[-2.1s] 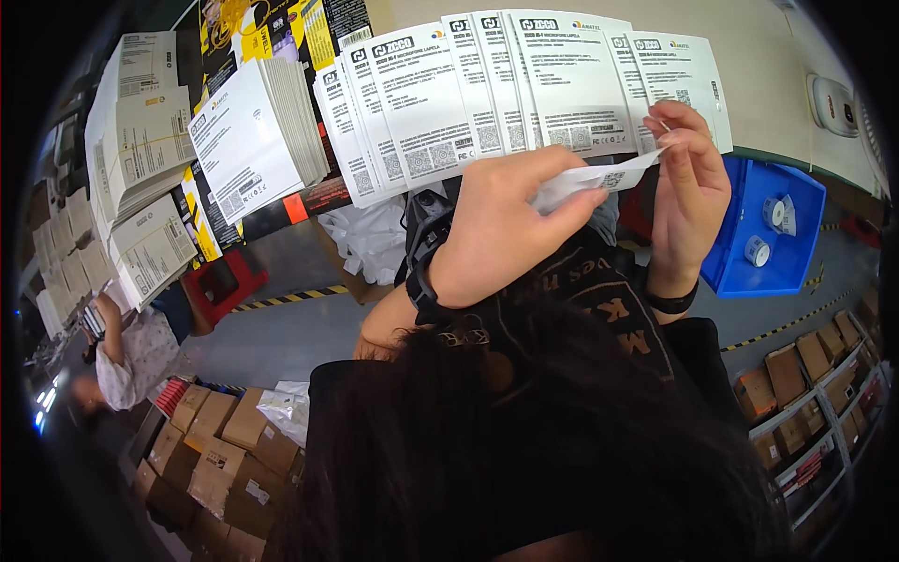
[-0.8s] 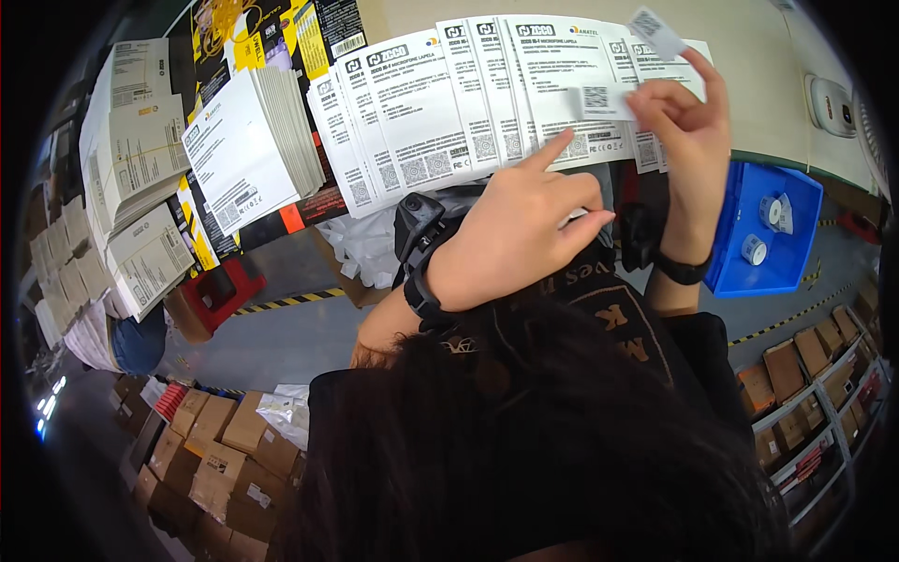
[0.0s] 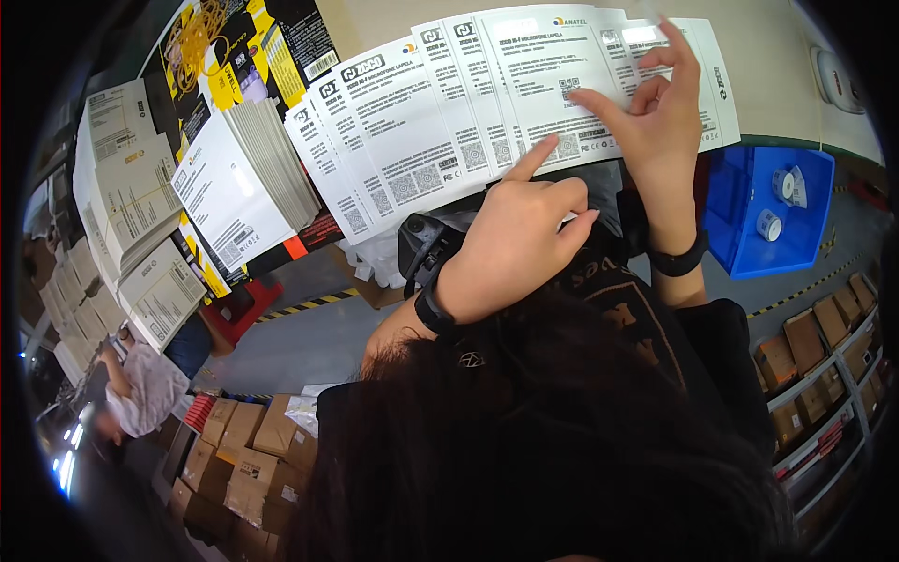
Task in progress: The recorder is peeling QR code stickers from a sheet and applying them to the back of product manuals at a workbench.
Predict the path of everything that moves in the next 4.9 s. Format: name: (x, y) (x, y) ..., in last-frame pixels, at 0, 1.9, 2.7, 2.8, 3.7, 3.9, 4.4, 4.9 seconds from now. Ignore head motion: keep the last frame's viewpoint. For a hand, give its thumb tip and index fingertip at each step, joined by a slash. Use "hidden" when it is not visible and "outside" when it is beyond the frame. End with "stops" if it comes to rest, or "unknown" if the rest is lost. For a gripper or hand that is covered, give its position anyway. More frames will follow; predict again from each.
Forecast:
QR code sticker: (642, 28) (572, 88) (616, 76) (623, 74) hidden hidden hidden hidden
white printed product card: (494, 91) (494, 91) (570, 64) (597, 66) (613, 60) (617, 55) (649, 35) (693, 46)
white printed product card: hidden hidden hidden hidden hidden hidden (607, 67) (628, 67)
right hand: (604, 77)/(650, 21) (580, 80)/(623, 66) (562, 144)/(533, 81) (581, 138)/(573, 70) (614, 120)/(596, 53) (630, 115)/(597, 43) (653, 94)/(611, 19) (684, 107)/(685, 49)

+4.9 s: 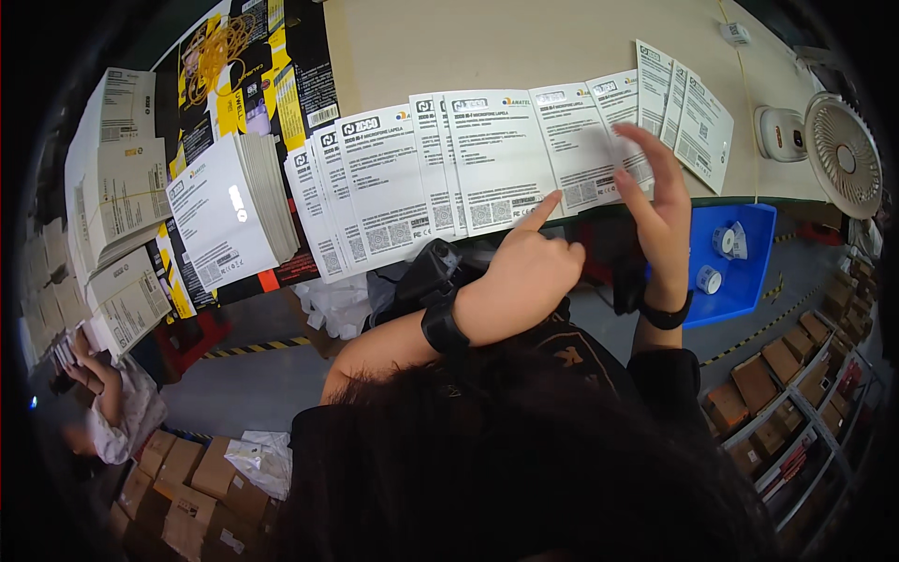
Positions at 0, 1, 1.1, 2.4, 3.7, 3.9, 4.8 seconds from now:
white QR sticker backing strip: hidden (534, 244) (531, 248) (554, 267) (528, 279) (530, 279) (520, 249)
QR code sticker: hidden hidden hidden (569, 152) (594, 151) stops
white printed product card: (579, 145) (581, 144) (581, 144) (581, 144) (554, 153) (579, 150) (613, 131)
left hand: (557, 263)/(553, 267) (538, 245)/(530, 241) (538, 247)/(530, 244) (547, 272)/(529, 275) (516, 284)/(505, 285) (518, 283)/(506, 284) (525, 257)/(513, 238)
right hand: (622, 179)/(628, 129) (565, 233)/(570, 219) (568, 232)/(572, 218) (589, 142)/(594, 140) (549, 193)/(548, 145) (568, 186)/(582, 128) (574, 202)/(580, 190)

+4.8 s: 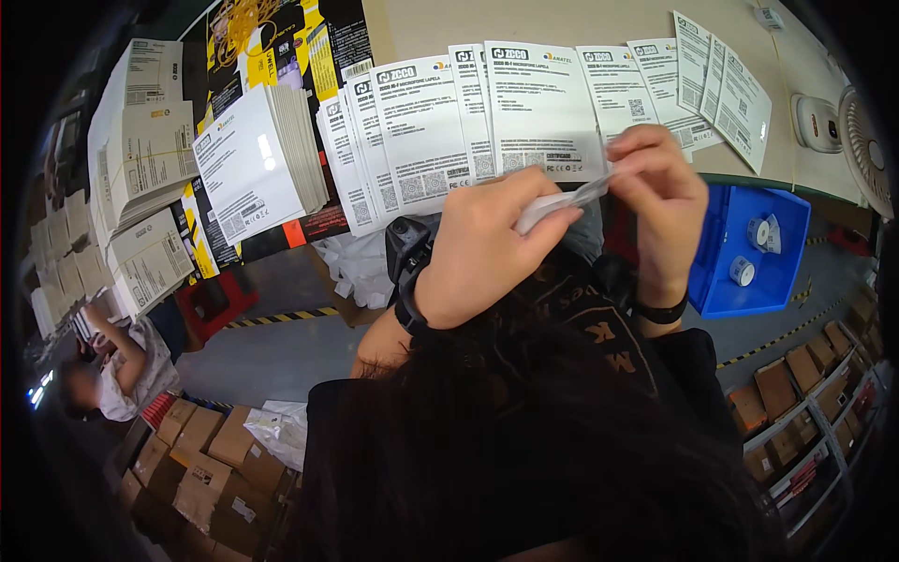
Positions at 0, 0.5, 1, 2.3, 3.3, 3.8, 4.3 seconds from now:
white QR sticker backing strip: (559, 205) (555, 214) (551, 217) (546, 224) (545, 194) (535, 194) (546, 221)
QR code sticker: hidden (552, 116) (547, 118) (631, 94) (639, 89) stops
QR code sticker: hidden hidden hidden hidden hidden (592, 92) (575, 116)
white printed product card: (544, 111) (544, 111) (544, 111) (615, 85) stops
left hand: (564, 214)/(552, 194) (557, 218)/(542, 216) (558, 218)/(544, 218) (541, 228)/(528, 228) (539, 195)/(527, 182) (535, 196)/(525, 182) (545, 215)/(532, 207)
right hand: (616, 158)/(622, 146) (570, 111)/(574, 107) (552, 116)/(573, 121) (585, 145)/(575, 90) (568, 192)/(567, 165) (579, 193)/(607, 110) (566, 201)/(598, 121)

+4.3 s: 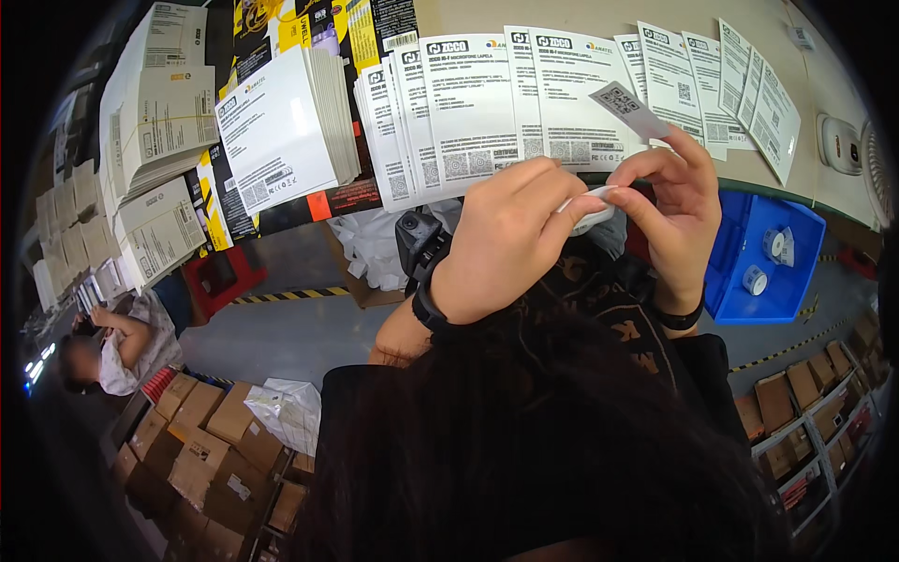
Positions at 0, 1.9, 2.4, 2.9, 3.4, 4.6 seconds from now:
white QR sticker backing strip: (591, 211) hidden (576, 223) (572, 226) (574, 227) (560, 237)
QR code sticker: (628, 110) (642, 47) (637, 38) (629, 47) (579, 103) (573, 103)
white printed product card: (586, 97) (586, 97) (586, 97) (621, 103) (615, 63) (615, 63)
right hand: (612, 193)/(650, 118) (606, 96)/(649, 60) (622, 92)/(648, 54) (605, 127)/(620, 80) (597, 99)/(601, 94) (587, 90)/(619, 79)

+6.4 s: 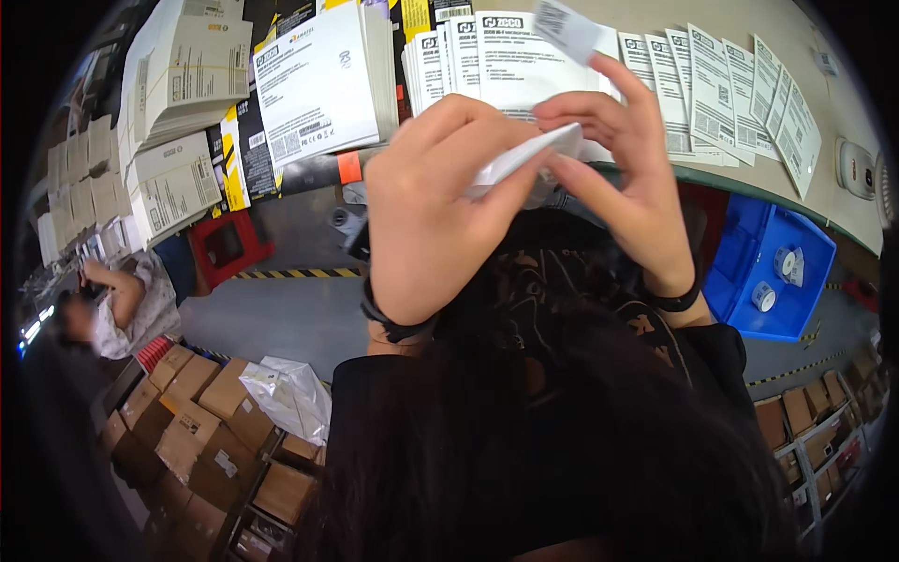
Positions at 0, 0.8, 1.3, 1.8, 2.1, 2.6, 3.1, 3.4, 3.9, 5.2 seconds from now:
white QR sticker backing strip: (527, 155) (196, 321) (242, 347) (360, 494) (299, 454) (419, 307) (489, 246) (455, 306) (445, 198) (526, 196)
QR code sticker: (565, 28) (519, 26) (333, 146) (358, 146) (397, 167) (392, 189) (619, 22) (758, 24) (517, 87) (600, 58)
left hand: (533, 154)/(528, 134) (74, 374)/(58, 372) unknown
right hand: (566, 160)/(589, 52) (544, 124)/(534, 40) (459, 203)/(372, 153) (468, 231)/(396, 157) (528, 317)/(427, 178) (489, 329)/(430, 191) (636, 189)/(642, 53) (722, 180)/(753, 60) (563, 212)/(546, 109) (572, 173)/(630, 71)

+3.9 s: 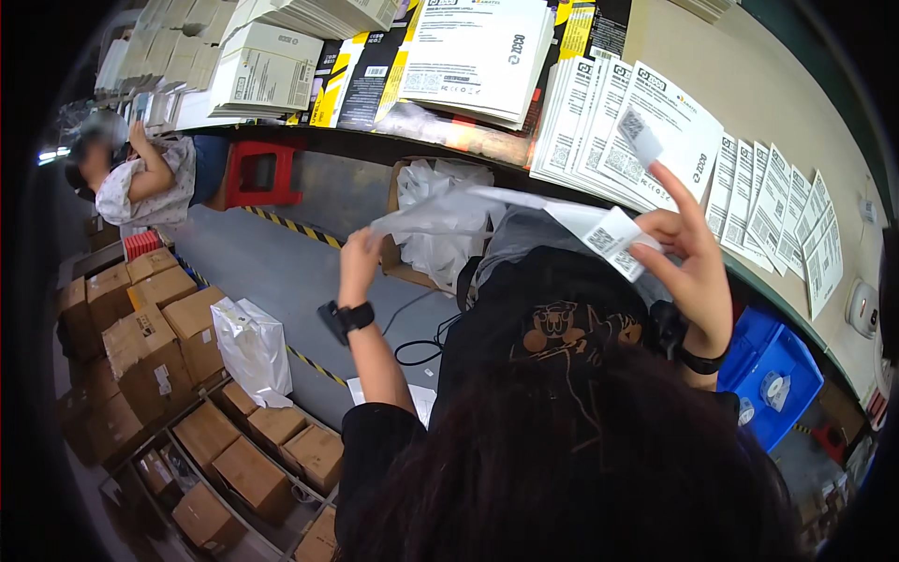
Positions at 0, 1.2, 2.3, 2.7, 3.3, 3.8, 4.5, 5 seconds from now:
white QR sticker backing strip: (520, 208) (623, 222) (615, 230) (612, 232) (620, 238) (633, 245) (618, 245) (617, 253)
QR code sticker: (639, 136) (713, 142) (728, 107) (729, 108) (755, 137) (765, 159) (655, 156) (652, 157)
QR code sticker: hidden hidden (658, 151) (656, 150) (654, 151) (671, 161) (735, 165) (735, 165)
white printed product card: (664, 138) (664, 138) (664, 138) (664, 138) (664, 138) (682, 155) (736, 160) (736, 160)
left hand: (381, 239)/(374, 228) (625, 211)/(617, 206) unknown
right hand: (635, 253)/(653, 164) (664, 219)/(728, 160) (680, 158)/(726, 127) (671, 156)/(725, 127) (702, 171)/(750, 150) (724, 200)/(767, 178) (680, 162)/(680, 163) (675, 171)/(673, 169)

